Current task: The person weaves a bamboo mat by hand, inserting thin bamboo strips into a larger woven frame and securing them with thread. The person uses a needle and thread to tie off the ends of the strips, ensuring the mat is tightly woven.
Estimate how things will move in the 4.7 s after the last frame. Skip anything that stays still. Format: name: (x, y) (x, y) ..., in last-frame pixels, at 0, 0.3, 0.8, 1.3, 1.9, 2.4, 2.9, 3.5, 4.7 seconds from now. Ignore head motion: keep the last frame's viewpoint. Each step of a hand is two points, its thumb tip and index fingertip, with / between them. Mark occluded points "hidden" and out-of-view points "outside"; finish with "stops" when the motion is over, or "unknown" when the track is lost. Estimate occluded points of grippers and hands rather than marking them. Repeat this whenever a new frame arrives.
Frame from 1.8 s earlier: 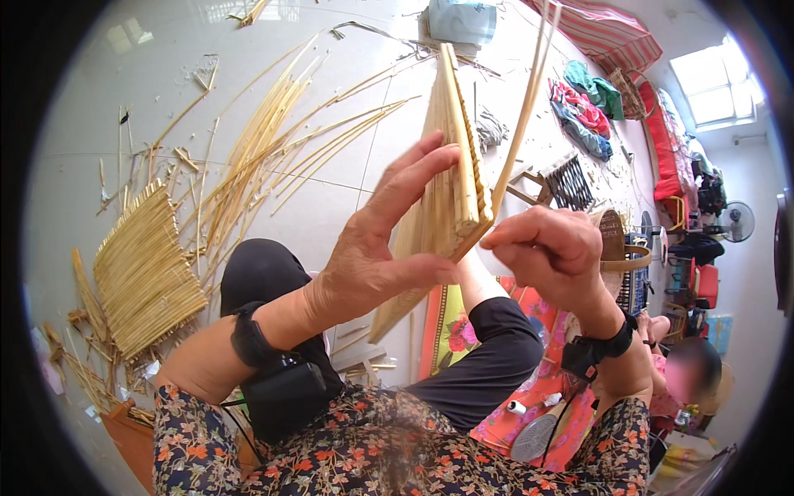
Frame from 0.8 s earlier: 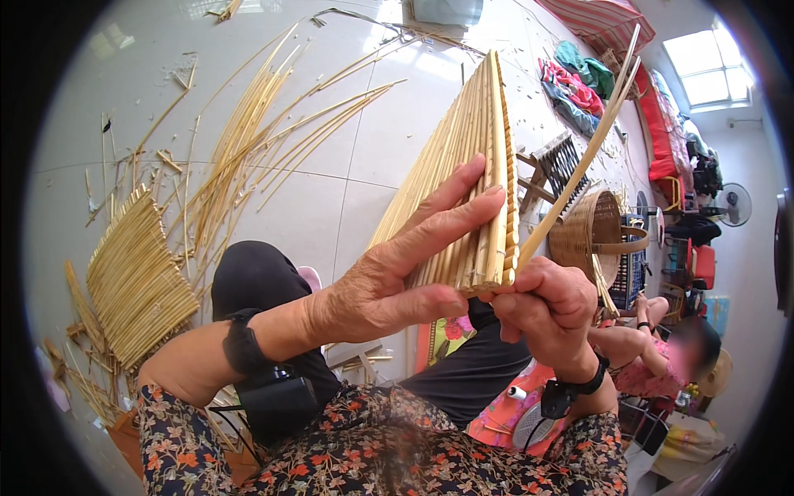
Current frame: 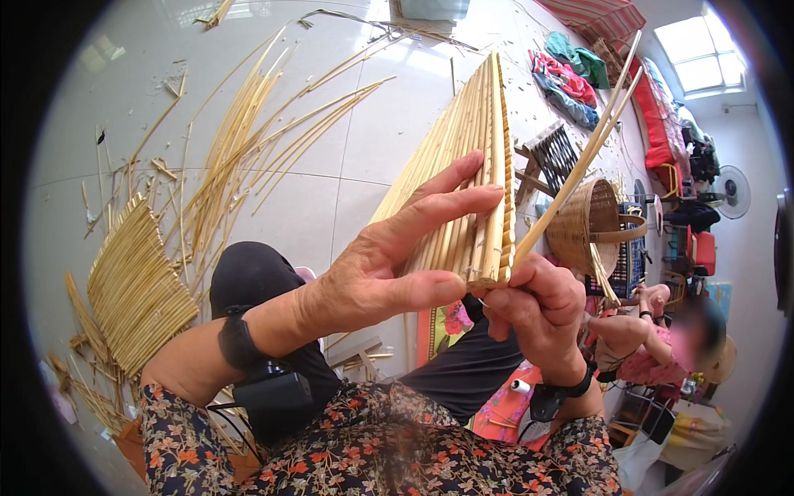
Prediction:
woven bamboo mat panel: (462, 174) (464, 171) (464, 169) (448, 170) (447, 176) (479, 209) (480, 237) (493, 200) (478, 242)
needle with white thread: hidden hidden hidden hidden (451, 276) (468, 314) (473, 322) (482, 303) (459, 342)
right hand: (488, 290)/(479, 291) (481, 289)/(477, 290) (483, 283)/(474, 284) (456, 262)/(453, 253) (465, 289)/(469, 281) (481, 324)/(488, 322) (485, 328)/(493, 327) (479, 338)/(484, 331) (465, 352)/(480, 339)

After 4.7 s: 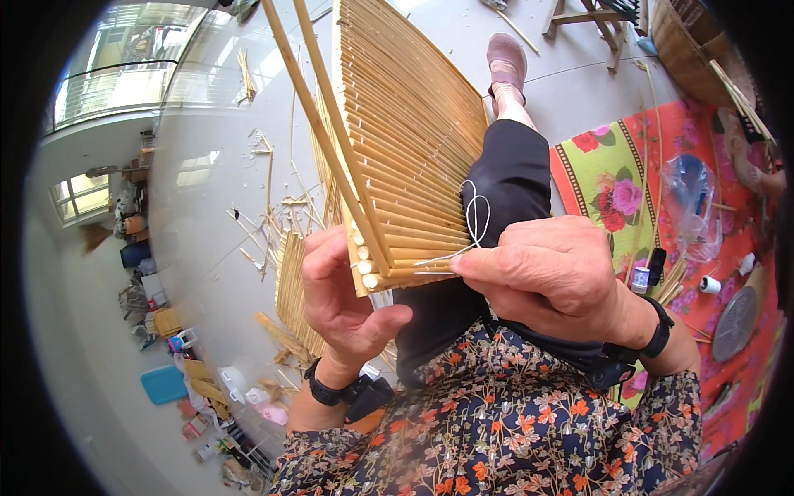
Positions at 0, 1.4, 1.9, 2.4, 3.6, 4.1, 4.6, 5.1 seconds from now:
woven bamboo mat panel: (403, 149) (402, 158) (402, 146) (407, 142) (410, 139) (407, 136) (406, 125) (406, 126)
needle with white thread: (440, 270) (508, 260) hidden hidden hidden hidden (524, 259) hidden
left hand: (411, 321)/(336, 231) (473, 295)/(448, 275) (470, 292)/(441, 275) (476, 287)/(463, 271) (499, 282)/(483, 283) (499, 279)/(484, 279) (484, 265)/(478, 270) (500, 272)/(489, 270)
right hand: (477, 278)/(460, 263) (520, 264)/(491, 249) (528, 260)/(503, 249) (521, 256)/(513, 244) (526, 253)/(508, 239) (519, 246)/(501, 237) (535, 239)/(519, 228) (524, 231)/(508, 221)

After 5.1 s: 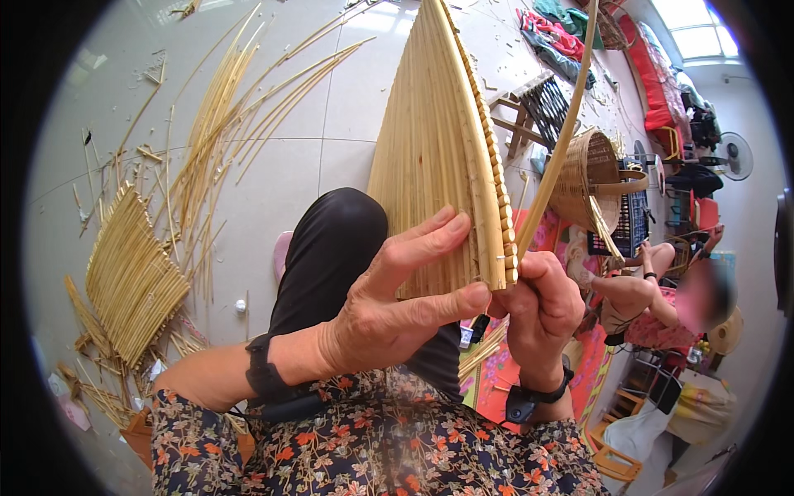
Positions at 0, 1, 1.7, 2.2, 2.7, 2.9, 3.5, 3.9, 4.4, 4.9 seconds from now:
woven bamboo mat panel: (440, 155) (446, 145) (446, 145) (458, 139) (450, 173) (437, 167) (328, 316) (386, 316) (455, 298) (420, 206)
needle with white thread: hidden hidden (455, 239) hidden hidden hidden (387, 356) (442, 370) (467, 349) (416, 364)
left hand: (456, 304)/(489, 298) (446, 285)/(485, 279) (440, 286)/(478, 278) (433, 282)/(481, 274) (394, 177)/(483, 132) (411, 157)/(472, 139) (271, 371)/(260, 378) (364, 402)/(392, 391) (429, 371)/(463, 357) (318, 325)/(327, 289)
right hand: (499, 276)/(496, 266) (495, 265)/(497, 255) (483, 264)/(496, 252) (463, 269)/(563, 163) (394, 313)/(458, 242) (387, 276)/(426, 227) (426, 331)/(416, 321) (465, 347)/(460, 338) (491, 356)/(501, 341) (439, 314)/(442, 310)

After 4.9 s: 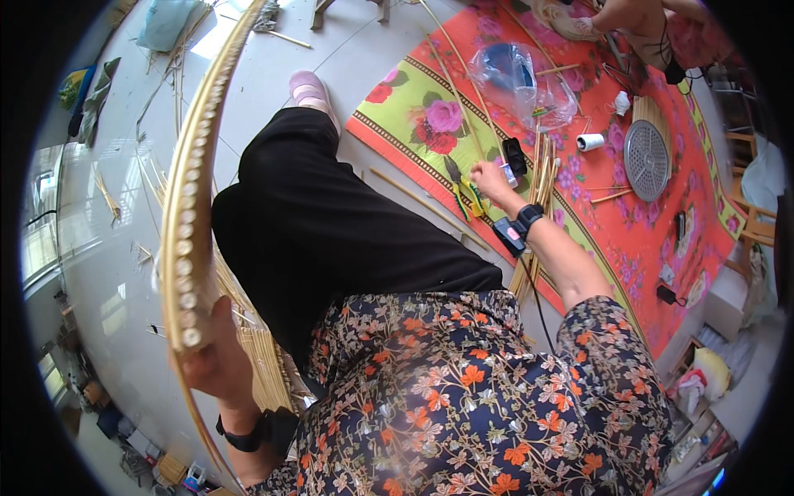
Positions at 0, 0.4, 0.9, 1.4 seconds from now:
woven bamboo mat panel: (196, 180) (138, 245) (154, 189) (130, 188)
needle with white thread: (217, 292) (167, 336) (217, 293) (211, 266)
yellow-handled pliers: (462, 188) (452, 194) (403, 131) (167, 429)
left hand: (217, 301)/(181, 283) (186, 336)/(160, 324) (207, 302)/(156, 273) (198, 275)/(148, 249)
right hand: (466, 175)/(468, 169) (453, 199)/(466, 183) (450, 150)/(438, 125) (319, 356)/(294, 325)

